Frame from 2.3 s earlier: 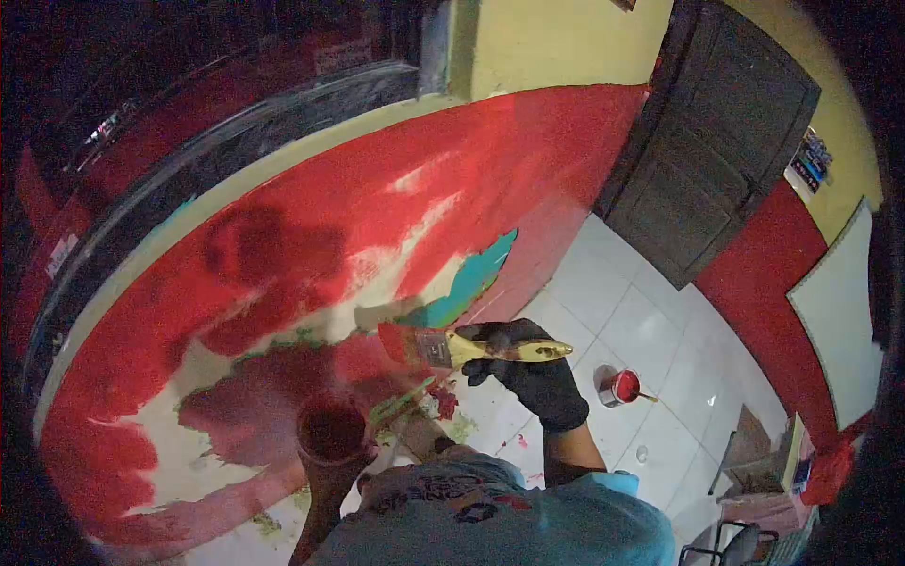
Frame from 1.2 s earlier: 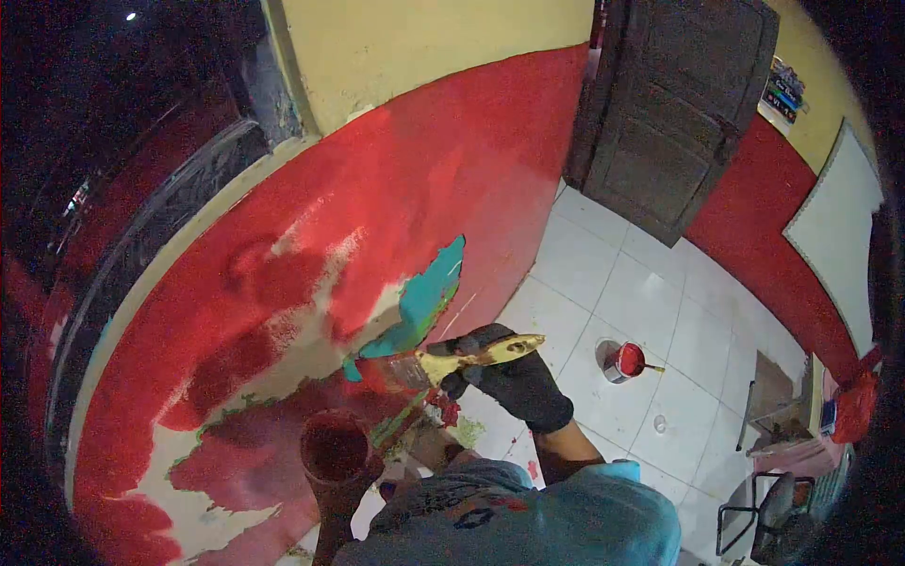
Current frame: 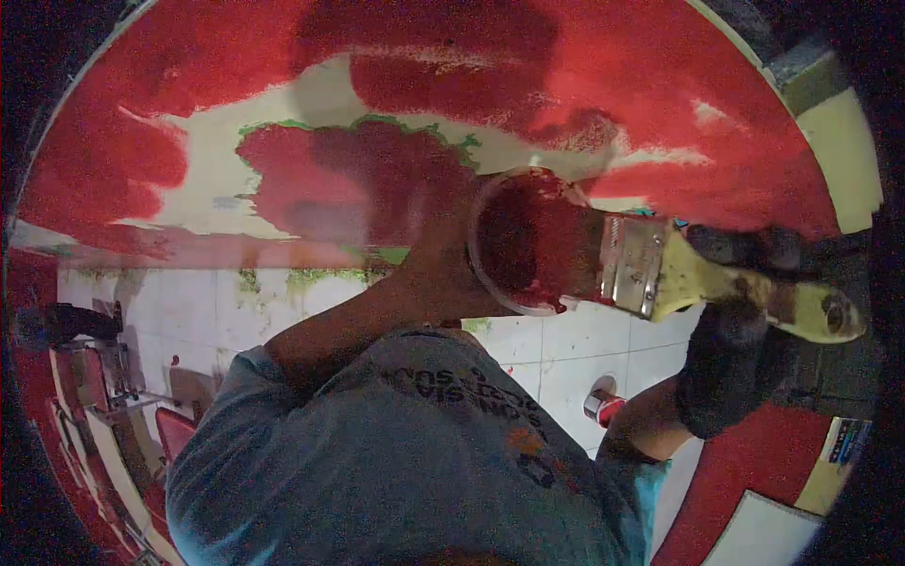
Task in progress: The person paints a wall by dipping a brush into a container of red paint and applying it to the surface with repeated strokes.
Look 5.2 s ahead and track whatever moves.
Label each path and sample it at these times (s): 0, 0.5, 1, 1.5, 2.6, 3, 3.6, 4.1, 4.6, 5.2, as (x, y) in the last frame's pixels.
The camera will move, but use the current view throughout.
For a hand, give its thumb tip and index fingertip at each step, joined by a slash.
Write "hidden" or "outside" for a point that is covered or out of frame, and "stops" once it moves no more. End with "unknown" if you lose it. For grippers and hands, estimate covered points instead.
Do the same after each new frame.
yellow-handled paintbrush: (686, 273) (626, 234) (555, 214) (571, 221) (600, 227) (643, 231) (658, 256) (594, 243) (579, 237) (583, 234)
clear plastic cup of red paint: (537, 242) (523, 246) (515, 245) (511, 245) (501, 245) (504, 238) (529, 241) (515, 246) stops
left hand: (538, 319)/(524, 185) (525, 316)/(517, 184) (520, 316)/(511, 185) (520, 321)/(507, 185) (505, 323)/(495, 190) (512, 325)/(492, 175) (541, 324)/(521, 183) (519, 330)/(502, 180) (523, 322)/(511, 191) (530, 318)/(519, 181)
right hand: (705, 304)/(722, 282) (664, 251)/(707, 216) (571, 261)/(605, 154) (588, 234)/(594, 152) (643, 232)/(662, 193) (704, 254)/(694, 217) (694, 262)/(723, 232) (616, 254)/(647, 203) (590, 245)/(606, 174) (592, 247)/(602, 187)

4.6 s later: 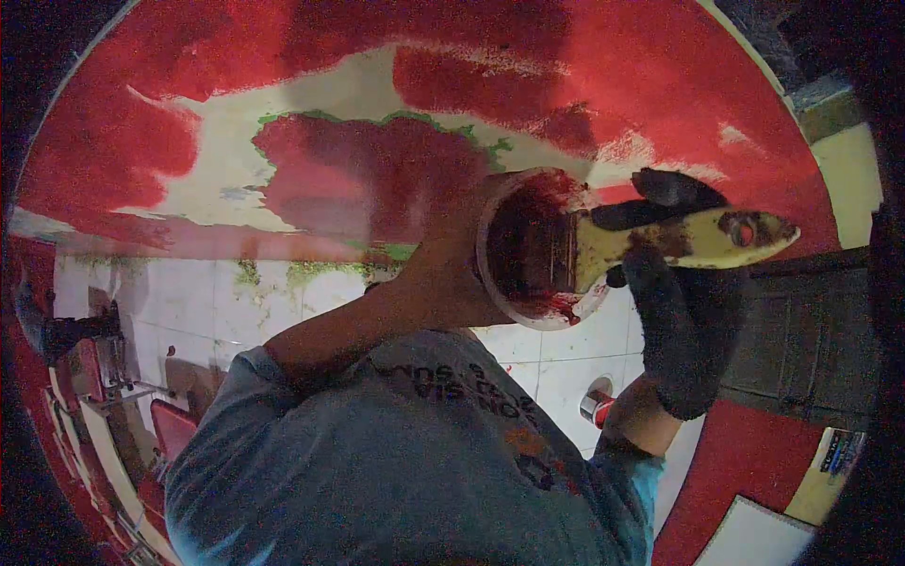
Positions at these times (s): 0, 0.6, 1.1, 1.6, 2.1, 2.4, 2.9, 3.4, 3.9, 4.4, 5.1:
yellow-handled paintbrush: (617, 246) (622, 244) (664, 227) (660, 219) (663, 238) (662, 241) (760, 268) (746, 230) (747, 226) (774, 239) (709, 235)
clear plastic cup of red paint: (544, 249) (549, 246) (545, 234) (561, 231) (558, 235) (563, 233) (482, 227) (474, 233) (468, 242) (464, 243) (472, 248)
left hand: (553, 326)/(542, 195) (565, 323)/(552, 187) (562, 313)/(545, 171) (583, 296)/(552, 170) (567, 303)/(570, 177) (584, 310)/(570, 176) (509, 289)/(490, 195) (493, 290)/(479, 180) (497, 298)/(448, 189) (494, 274)/(442, 205) (483, 289)/(471, 198)
right hand: (626, 254)/(645, 188) (630, 257)/(641, 200) (682, 245)/(697, 213) (724, 244)/(718, 215) (707, 253)/(692, 231) (708, 271)/(691, 254) (758, 303)/(760, 295) (729, 263)/(738, 261) (737, 255)/(741, 243) (761, 268)/(757, 245) (689, 248)/(691, 233)

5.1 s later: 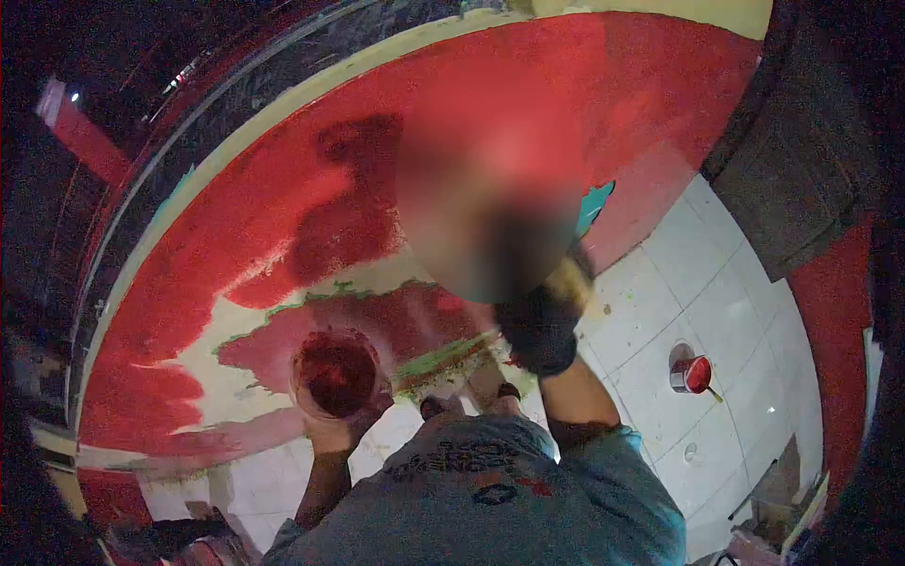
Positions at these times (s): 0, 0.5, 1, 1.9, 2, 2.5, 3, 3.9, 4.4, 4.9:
yellow-handled paintbrush: (502, 226) (493, 191) (572, 189) (549, 203) (592, 185) (577, 206) (552, 212) (500, 255) (487, 274) (502, 275)
clear plastic cup of red paint: (337, 374) (324, 381) (325, 382) (336, 378) (341, 379) (349, 379) (351, 379) (345, 378) (357, 381) (368, 382)
left hand: (375, 392)/(306, 350) (367, 395)/(299, 356) (374, 406)/(297, 364) (373, 396)/(316, 361) (380, 395)/(318, 356) (397, 389)/(324, 345) (399, 389)/(340, 344) (392, 396)/(334, 349) (394, 397)/(344, 347) (410, 415)/(356, 355)
right hand: (483, 259)/(480, 243) (472, 253)/(471, 222) (577, 223)/(571, 217) (558, 235)/(560, 224) (591, 214)/(589, 207) (575, 223)/(575, 221) (557, 241)/(556, 236) (509, 286)/(495, 251) (511, 292)/(517, 269) (514, 287)/(516, 279)

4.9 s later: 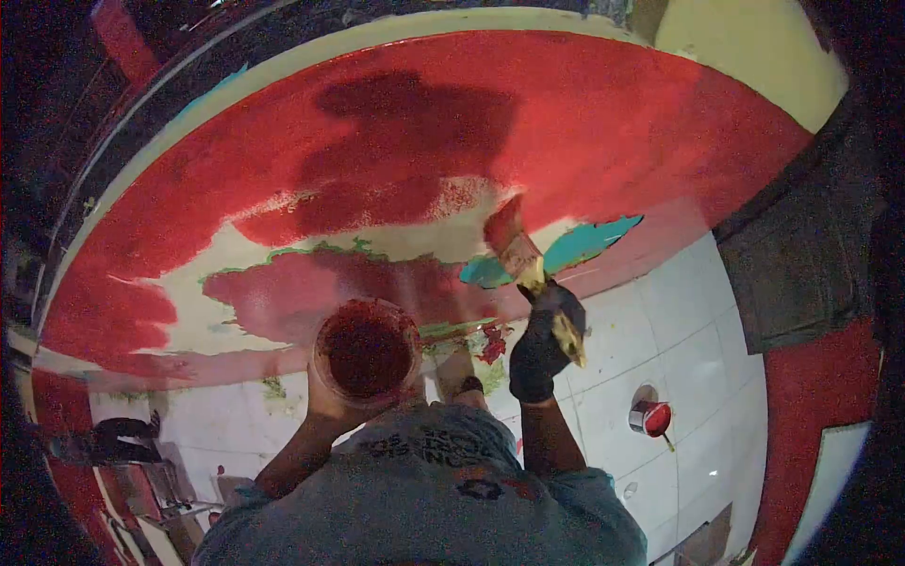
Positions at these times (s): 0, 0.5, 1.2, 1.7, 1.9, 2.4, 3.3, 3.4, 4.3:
yellow-handled paintbrush: (533, 277) (516, 269) (492, 270) (453, 303) (578, 242) (427, 308) (380, 287) (467, 272) (228, 331)
clear plastic cup of red paint: (366, 351) (363, 350) (363, 351) (345, 351) (346, 358) (334, 343) (274, 333) (268, 333) (249, 349)
left hand: (403, 396)/(359, 320) (395, 393)/(359, 327) (374, 368)/(355, 319) (386, 394)/(343, 313) (329, 362)/(358, 318) (345, 381)/(320, 315) (304, 373)/(260, 304) (296, 373)/(255, 305) (265, 378)/(235, 327)
right hand: (543, 292)/(544, 284) (566, 277)/(567, 273) (490, 304)/(492, 288) (463, 315)/(466, 302) (569, 270)/(576, 254) (441, 327)/(441, 315) (398, 276)/(422, 203) (550, 245)/(500, 223) (228, 323)/(215, 306)

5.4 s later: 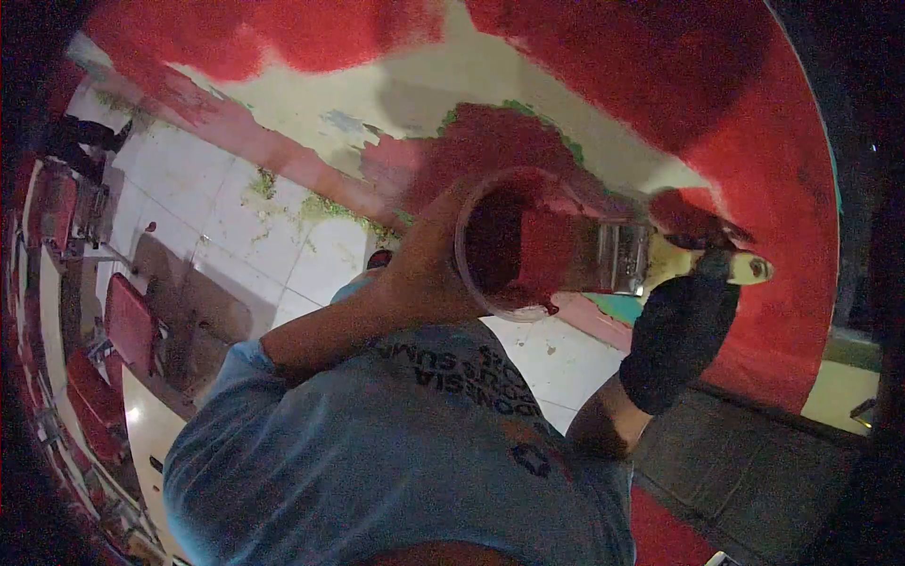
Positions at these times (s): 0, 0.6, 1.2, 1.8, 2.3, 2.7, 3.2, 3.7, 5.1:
yellow-handled paintbrush: (655, 260) (607, 275) (665, 282) (644, 307) (697, 326) (713, 350) (635, 286) (613, 265) (707, 368)
clear plastic cup of red paint: (523, 242) (550, 273) (547, 281) (571, 300) (569, 281) (512, 267) (428, 216) (403, 205) (361, 262)
left hand: (534, 309)/(520, 181) (554, 321)/(555, 214) (556, 338)/(551, 220) (573, 354)/(584, 249) (569, 339)/(575, 236) (535, 337)/(524, 226) (450, 289)/(440, 170) (405, 261)/(426, 177) (397, 332)/(385, 209)
right hand: (689, 280)/(702, 241) (610, 264)/(644, 250) (696, 298)/(716, 250) (646, 324)/(669, 296) (700, 353)/(705, 342) (698, 386)/(701, 374) (618, 311)/(650, 303) (583, 335)/(614, 311) (698, 382)/(697, 372)

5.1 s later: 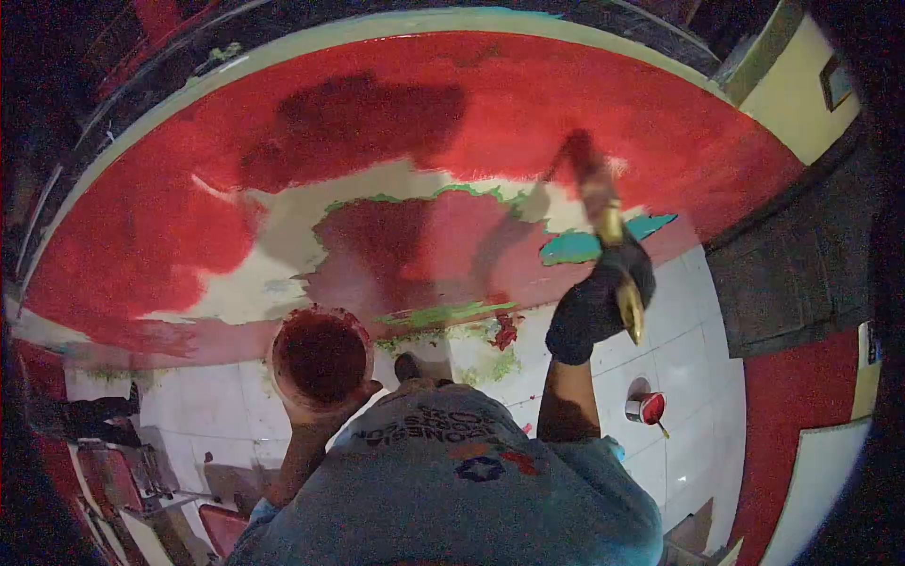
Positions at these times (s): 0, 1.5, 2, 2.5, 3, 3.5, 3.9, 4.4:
yellow-handled paintbrush: (609, 226) (643, 229) (613, 233) (618, 233) (559, 244) (531, 273) (512, 280) (502, 300)
clear plastic cup of red paint: (322, 359) (347, 340) (345, 343) (347, 343) (353, 348) (376, 342) (373, 342) (364, 364)
left hand: (379, 389)/(314, 320) (400, 370)/(351, 303) (401, 376)/(344, 303) (397, 370)/(340, 303) (395, 374)/(343, 307) (422, 384)/(371, 309) (396, 371)/(353, 312) (404, 396)/(338, 337)
right hand: (610, 243)/(608, 237) (650, 239)/(652, 248) (618, 248)/(624, 249) (633, 242)/(634, 245) (570, 260)/(574, 246) (562, 282)/(558, 267) (541, 286)/(551, 267) (565, 304)/(557, 283)

